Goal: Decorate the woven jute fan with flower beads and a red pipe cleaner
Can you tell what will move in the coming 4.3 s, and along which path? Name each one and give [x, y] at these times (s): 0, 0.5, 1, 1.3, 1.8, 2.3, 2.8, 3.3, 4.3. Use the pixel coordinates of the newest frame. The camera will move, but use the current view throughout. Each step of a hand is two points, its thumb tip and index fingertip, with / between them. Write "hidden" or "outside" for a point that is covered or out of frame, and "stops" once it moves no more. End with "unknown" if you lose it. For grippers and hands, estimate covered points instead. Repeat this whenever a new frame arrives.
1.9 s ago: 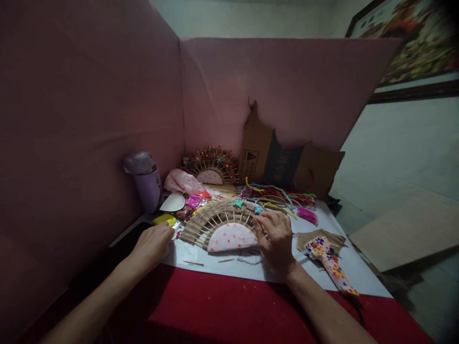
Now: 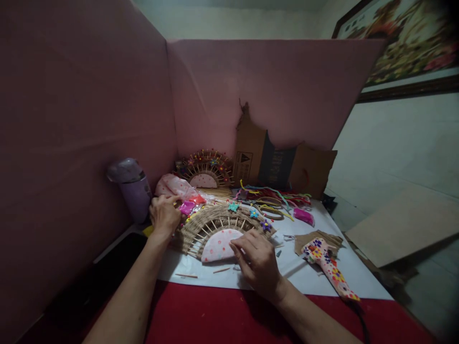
small plastic bag of magenta beads: [187, 207] [193, 202] [201, 196] [206, 191] [245, 223] [248, 224] [250, 224] [247, 226] [246, 223]
left hand: [179, 205]/[180, 199] [193, 207]/[205, 201] [194, 198]/[197, 202] [196, 186]/[199, 187] [237, 238]/[246, 233] [239, 238]/[246, 232] [241, 240]/[248, 236] [239, 236]/[241, 244] [236, 238]/[240, 238]
right hand: [234, 247]/[231, 248] [233, 247]/[230, 249] [234, 248]/[231, 250] [235, 245]/[232, 247] [243, 234]/[239, 236] [247, 233]/[239, 240] [247, 234]/[242, 246] [245, 238]/[240, 247] [242, 240]/[241, 240]

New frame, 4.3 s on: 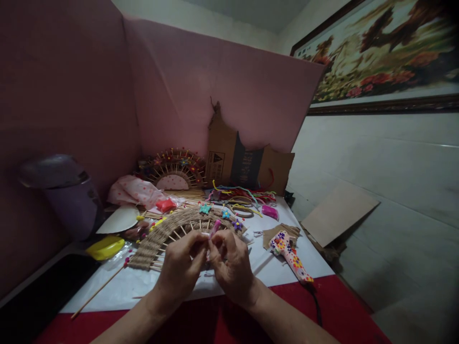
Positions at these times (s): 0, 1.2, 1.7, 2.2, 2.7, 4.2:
small plastic bag of magenta beads: [216, 227] [194, 234] [197, 239] [198, 242] [194, 238] [188, 236]
left hand: [206, 245]/[210, 244] [207, 242]/[200, 236] [205, 234]/[206, 234] [210, 234]/[209, 239] [205, 230]/[203, 234] [195, 227]/[194, 229]
right hand: [213, 246]/[212, 246] [211, 242]/[203, 240] [212, 240]/[205, 238] [213, 241]/[210, 245] [219, 232]/[216, 236] [224, 223]/[222, 220]

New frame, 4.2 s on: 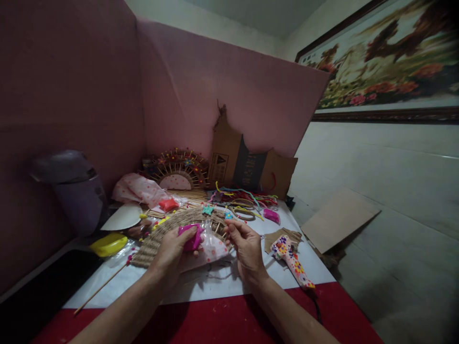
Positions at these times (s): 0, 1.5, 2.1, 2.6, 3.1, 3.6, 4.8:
left hand: [199, 227]/[197, 229] [199, 224]/[195, 223] [206, 231]/[200, 229] [208, 232]/[202, 231] [209, 234]/[203, 232] [210, 236]/[202, 235] [206, 232]/[201, 232]
right hand: [228, 225]/[226, 222] [223, 229]/[225, 232] [214, 236]/[216, 243] [214, 238]/[216, 246] [216, 238]/[220, 247] [217, 234]/[218, 240] [214, 237]/[216, 245]

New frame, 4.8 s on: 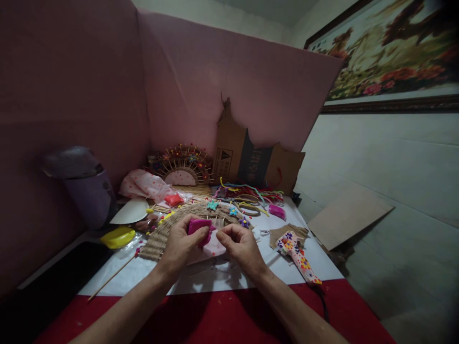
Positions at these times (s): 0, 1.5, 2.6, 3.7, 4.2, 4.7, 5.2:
small plastic bag of magenta beads: [201, 230] [204, 232] [142, 199] [138, 212] stops
floral-patterned hot glue gun: [296, 253] [296, 253] [296, 253] [296, 253] [295, 248] [298, 245] [304, 232]
left hand: [211, 227]/[205, 227] [214, 231]/[207, 231] [159, 198]/[144, 188] [220, 237]/[216, 243] [218, 236]/[213, 232] [223, 241]/[219, 247] [224, 243]/[224, 244]
right hand: [218, 232]/[220, 239] [222, 227]/[224, 236] [225, 225]/[226, 232] [268, 211]/[267, 223] [294, 258]/[296, 249] [300, 255]/[298, 253] [293, 235]/[283, 244]

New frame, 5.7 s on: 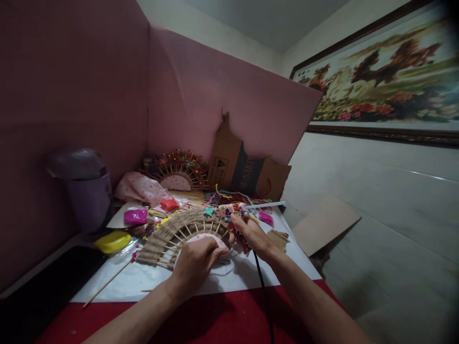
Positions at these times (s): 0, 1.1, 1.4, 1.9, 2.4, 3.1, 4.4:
floral-patterned hot glue gun: [234, 215] [218, 210] [218, 209] [220, 208] [218, 208] [227, 201] [271, 215]
left hand: [222, 247]/[216, 257] [227, 252]/[218, 260] [227, 253]/[217, 261] [227, 253]/[216, 262] [228, 253]/[217, 261] [220, 246]/[217, 252] [209, 206]/[211, 208]
right hand: [231, 215]/[229, 234] [217, 213]/[223, 227] [217, 213]/[222, 227] [219, 211]/[225, 225] [217, 212]/[222, 225] [228, 201]/[227, 212] [258, 221]/[249, 225]

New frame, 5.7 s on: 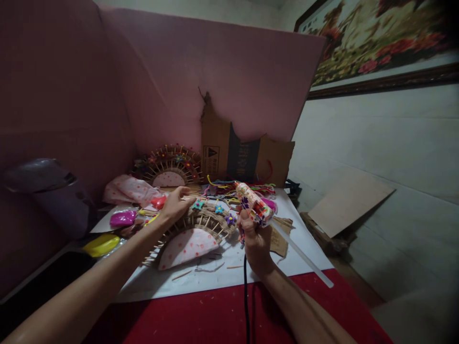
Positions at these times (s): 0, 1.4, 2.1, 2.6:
left hand: [195, 197]/[192, 193] [197, 206]/[206, 200] [200, 192]/[199, 191] [200, 200]/[197, 191]

